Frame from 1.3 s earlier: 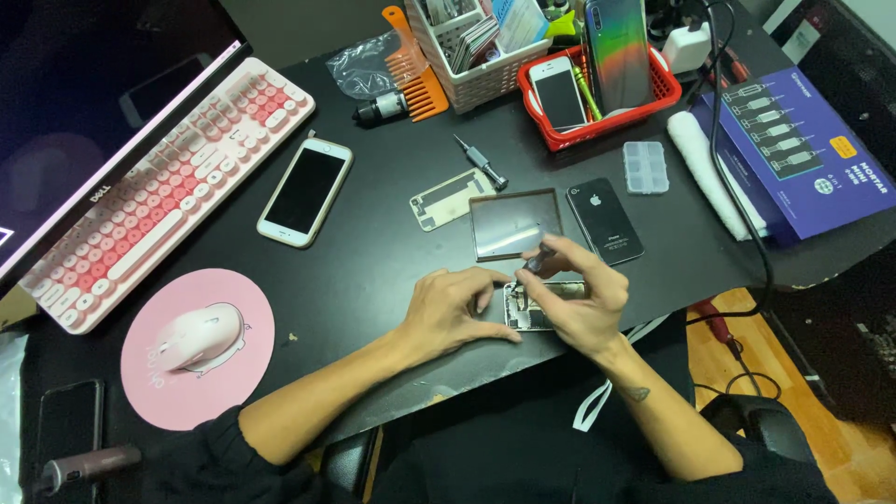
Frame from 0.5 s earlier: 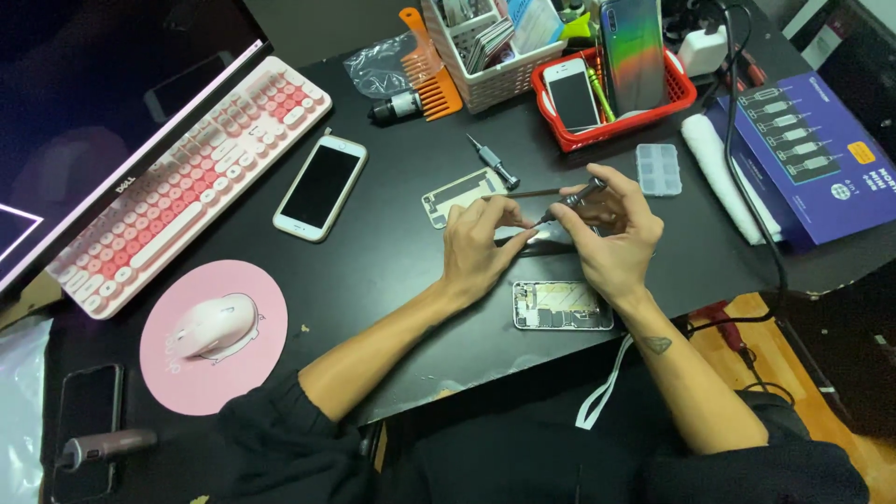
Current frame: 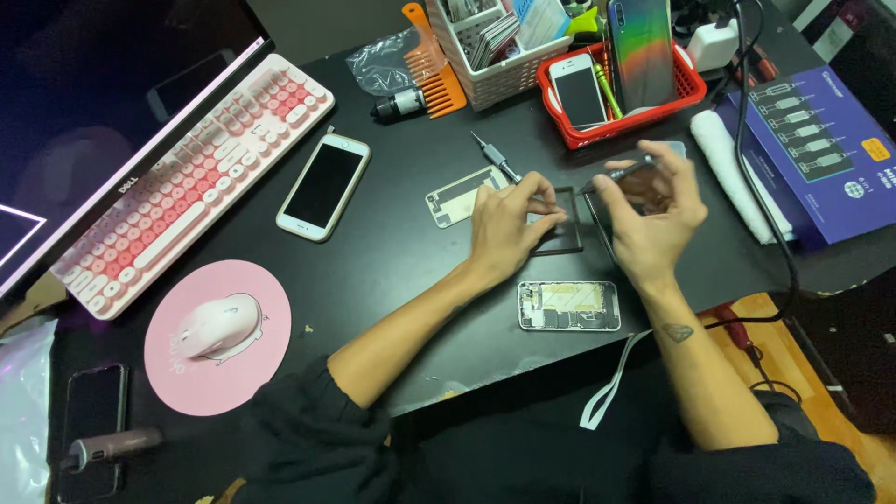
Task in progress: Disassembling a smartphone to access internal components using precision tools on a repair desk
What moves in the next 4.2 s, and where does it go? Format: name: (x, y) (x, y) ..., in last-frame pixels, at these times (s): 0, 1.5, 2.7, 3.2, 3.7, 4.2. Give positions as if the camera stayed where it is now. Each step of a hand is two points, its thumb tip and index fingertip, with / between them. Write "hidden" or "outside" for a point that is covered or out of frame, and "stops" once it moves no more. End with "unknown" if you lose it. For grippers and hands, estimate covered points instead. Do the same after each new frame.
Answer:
opened white smartphone: (568, 305) (571, 307) (572, 311) (574, 314) (556, 324) (556, 321)
silver precision screwdriver: (630, 169) (653, 183) (644, 189) stops
gray precision screwdriver: (496, 158) (496, 158) (496, 158) (587, 144) (673, 256) (628, 289)
left hand: (566, 217)/(551, 203) (568, 334)/(538, 305) (564, 336)/(544, 300) (560, 342)/(546, 301) (533, 338)/(539, 312) (581, 395)/(538, 303)
right hand: (599, 174)/(645, 141) (648, 184)/(660, 188) (505, 179)/(522, 176) (630, 126)/(620, 112) (677, 221)/(653, 225) (641, 260)/(606, 283)

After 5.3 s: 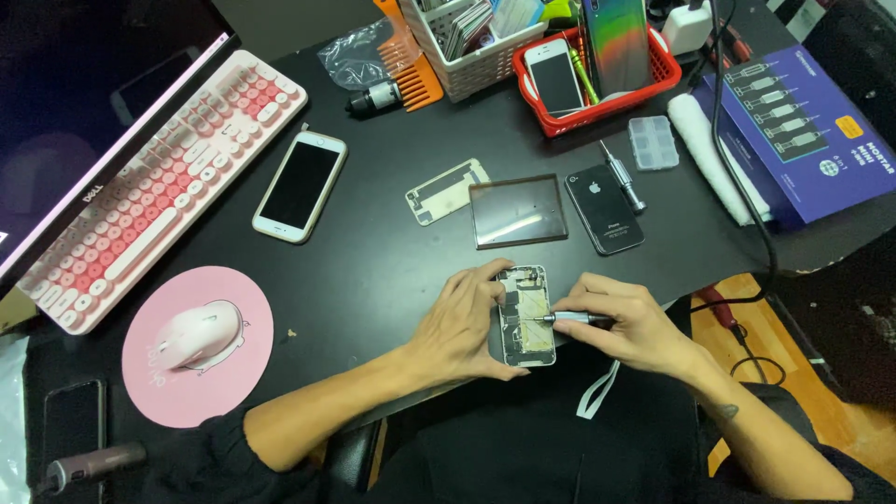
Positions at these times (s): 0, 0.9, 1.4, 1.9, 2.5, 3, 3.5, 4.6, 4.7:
left hand: (528, 378)/(502, 307) (534, 381)/(509, 310) (527, 381)/(506, 308) (526, 381)/(505, 306) (527, 382)/(504, 305) (533, 386)/(523, 300) (532, 371)/(516, 319) (509, 335)/(502, 325) (507, 333)/(502, 323)
right hand: (557, 323)/(546, 312) (555, 324)/(549, 314) (554, 321)/(546, 312) (555, 318)/(548, 310) (555, 316)/(546, 309) (564, 320)/(567, 312) (561, 325)/(565, 320) (561, 332)/(563, 314) (562, 330)/(563, 310)

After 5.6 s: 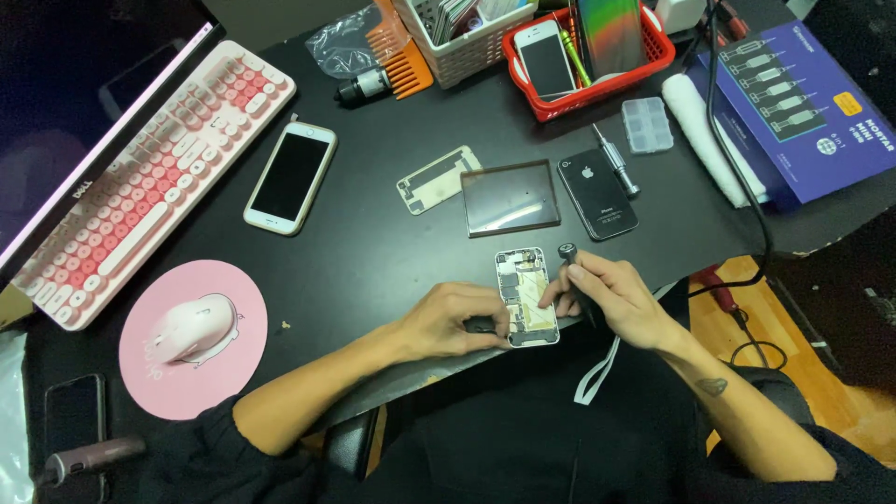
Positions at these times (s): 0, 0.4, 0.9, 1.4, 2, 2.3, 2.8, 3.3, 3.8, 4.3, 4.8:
opened white smartphone: (526, 297) (522, 293) (509, 293) (512, 308) (516, 310) stops
gray precision screwdriver: (573, 279) (572, 282) (545, 323) (587, 277) (575, 277) (579, 275) (593, 262) (596, 265) (592, 266) (585, 265) (578, 269)
left hand: (511, 345)/(504, 335) (505, 350)/(478, 325) (506, 365)/(501, 268) (489, 347)/(501, 259) (492, 341)/(507, 263) (497, 341)/(508, 264) (500, 345)/(512, 266) stops
right hand: (569, 267)/(563, 295) (568, 276)/(567, 304) (537, 317)/(525, 338) (576, 263)/(572, 292) (572, 262)/(558, 281) (580, 257)/(566, 278) (591, 257)/(587, 255) (583, 259)/(586, 258) (581, 258)/(582, 260) (573, 258)/(576, 257) (570, 263)/(573, 260)

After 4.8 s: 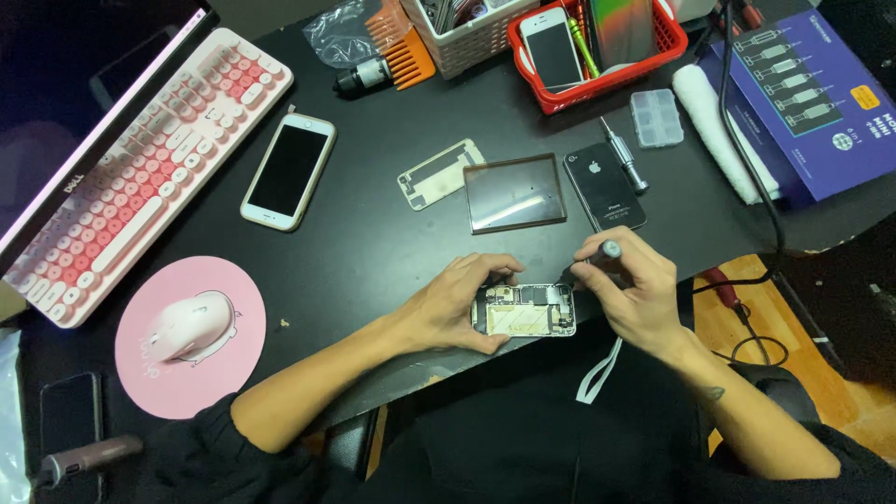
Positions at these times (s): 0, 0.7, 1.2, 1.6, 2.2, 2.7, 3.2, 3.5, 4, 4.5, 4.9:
left hand: (506, 343)/(519, 267) (529, 339)/(539, 305) stops
right hand: (575, 260)/(579, 257) (559, 279)/(584, 247) (547, 284)/(580, 249) (553, 280)/(585, 245) (551, 282)/(579, 249) (555, 279)/(583, 246) (564, 275)/(584, 243) (560, 277)/(584, 243) (574, 273)/(588, 242) (560, 286)/(583, 249) (558, 281)/(586, 246)

